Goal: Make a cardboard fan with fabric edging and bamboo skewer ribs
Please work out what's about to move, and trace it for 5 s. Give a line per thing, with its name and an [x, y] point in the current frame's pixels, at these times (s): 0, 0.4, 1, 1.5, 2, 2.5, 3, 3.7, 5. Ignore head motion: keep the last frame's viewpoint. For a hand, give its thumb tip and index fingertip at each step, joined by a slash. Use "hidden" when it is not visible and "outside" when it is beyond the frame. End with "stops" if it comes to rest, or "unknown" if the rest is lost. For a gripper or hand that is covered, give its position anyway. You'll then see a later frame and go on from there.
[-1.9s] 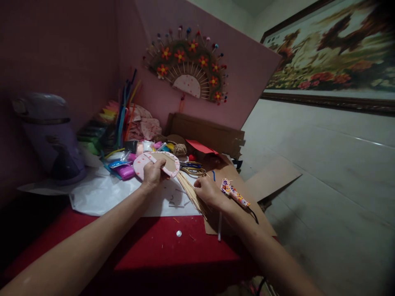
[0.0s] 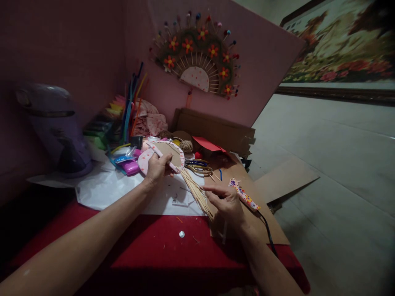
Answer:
bamboo skewer: [201, 187] [200, 187] [200, 187] [205, 160] [213, 166] [214, 169] stops
left hand: [174, 155]/[170, 152] [173, 155]/[170, 152] [174, 155]/[170, 152] [168, 151]/[168, 151] [177, 160]/[176, 159] [178, 162]/[177, 160] [179, 163]/[179, 162] stops
right hand: [207, 192]/[201, 189] [206, 193]/[200, 189] [206, 193]/[200, 189] [207, 178]/[207, 173] [202, 160]/[199, 167] [199, 164]/[200, 172] stops

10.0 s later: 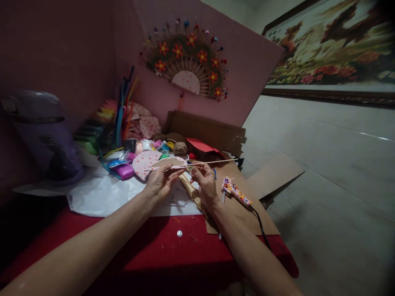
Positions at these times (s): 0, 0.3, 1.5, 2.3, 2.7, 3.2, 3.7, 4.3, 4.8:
bamboo skewer: [208, 163] [208, 165] [208, 167] [207, 168] [207, 170] [208, 170] [207, 171] [207, 171] [205, 167]
left hand: [174, 166]/[174, 161] [175, 167]/[176, 164] [179, 164]/[179, 163] [187, 170]/[183, 168] [186, 169]/[183, 166] [187, 169]/[184, 167] [180, 166]/[182, 166] [180, 166]/[182, 166] [178, 163]/[182, 166]
right hand: [193, 168]/[193, 164] [196, 166]/[194, 165] [196, 166]/[196, 168] [194, 167]/[193, 171] [194, 168]/[193, 171] [194, 168]/[194, 172] [196, 167]/[196, 172] [196, 167]/[196, 172] [191, 169]/[194, 177]

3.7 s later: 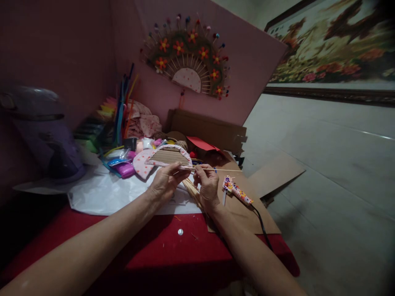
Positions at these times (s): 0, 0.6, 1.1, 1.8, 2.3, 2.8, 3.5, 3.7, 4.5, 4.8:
cardboard semicircle with pink fabric edging: [169, 156] [169, 157] [169, 155] [174, 158] [174, 158] [168, 155] [161, 151] stops
bamboo skewer: [209, 169] [209, 169] [206, 166] [210, 173] [210, 173] [206, 166] [202, 157] stops
left hand: [181, 164]/[183, 165] [181, 164]/[183, 165] [179, 161]/[183, 164] [189, 167]/[190, 169] [189, 167]/[191, 169] [182, 161]/[184, 165] [172, 154]/[175, 158] stops
right hand: [197, 166]/[197, 170] [197, 166]/[197, 171] [192, 168]/[196, 176] [190, 170]/[189, 172] [190, 171]/[187, 168] [188, 176]/[186, 175] [179, 190]/[172, 192] [178, 191]/[169, 188] [178, 188]/[175, 189] [184, 183]/[178, 180]

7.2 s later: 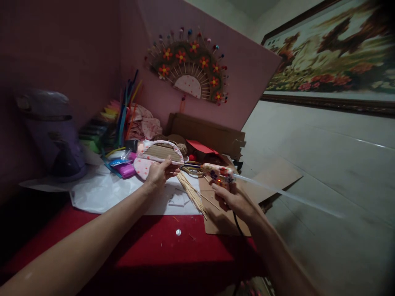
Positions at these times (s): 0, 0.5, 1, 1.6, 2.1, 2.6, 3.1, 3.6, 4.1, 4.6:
bamboo skewer: [196, 165] [186, 175] [188, 179] [186, 184] [188, 192] stops
floral hot glue gun: [220, 177] [198, 170] [199, 171] [200, 172] [202, 171] [201, 172] [201, 171] [202, 171] stops
left hand: [173, 157]/[176, 163] [172, 161]/[173, 167] stops
right hand: [212, 184]/[216, 192] [193, 177]/[195, 187] [193, 179]/[197, 190] [192, 179]/[193, 185] [192, 181]/[194, 189] [191, 181]/[191, 188] [190, 181]/[190, 186] [192, 181]/[190, 185] [193, 180]/[193, 186] [194, 179]/[196, 185]

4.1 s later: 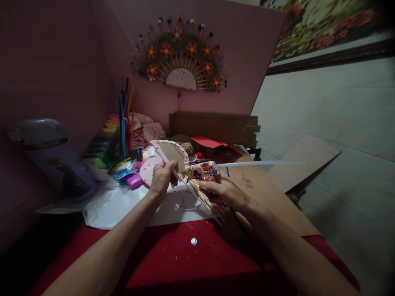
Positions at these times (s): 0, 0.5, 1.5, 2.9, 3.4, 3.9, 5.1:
cardboard semicircle with pink fabric edging: [171, 155] [171, 155] [170, 155] [167, 155] [158, 153] [156, 154] [167, 155]
bamboo skewer: [199, 195] [199, 196] [198, 195] [198, 192] [192, 184] [196, 181] [198, 194]
floral hot glue gun: [205, 172] [206, 171] [207, 173] [216, 163] [234, 174] [245, 180] [254, 188]
left hand: [176, 162]/[175, 172] [176, 162]/[175, 172] [175, 161]/[173, 171] [173, 160]/[171, 168] [164, 155]/[165, 156] [161, 154]/[161, 158] [172, 160]/[174, 164]
right hand: [199, 183]/[201, 189] [199, 181]/[205, 187] [201, 183]/[209, 190] [212, 172]/[210, 180] unknown

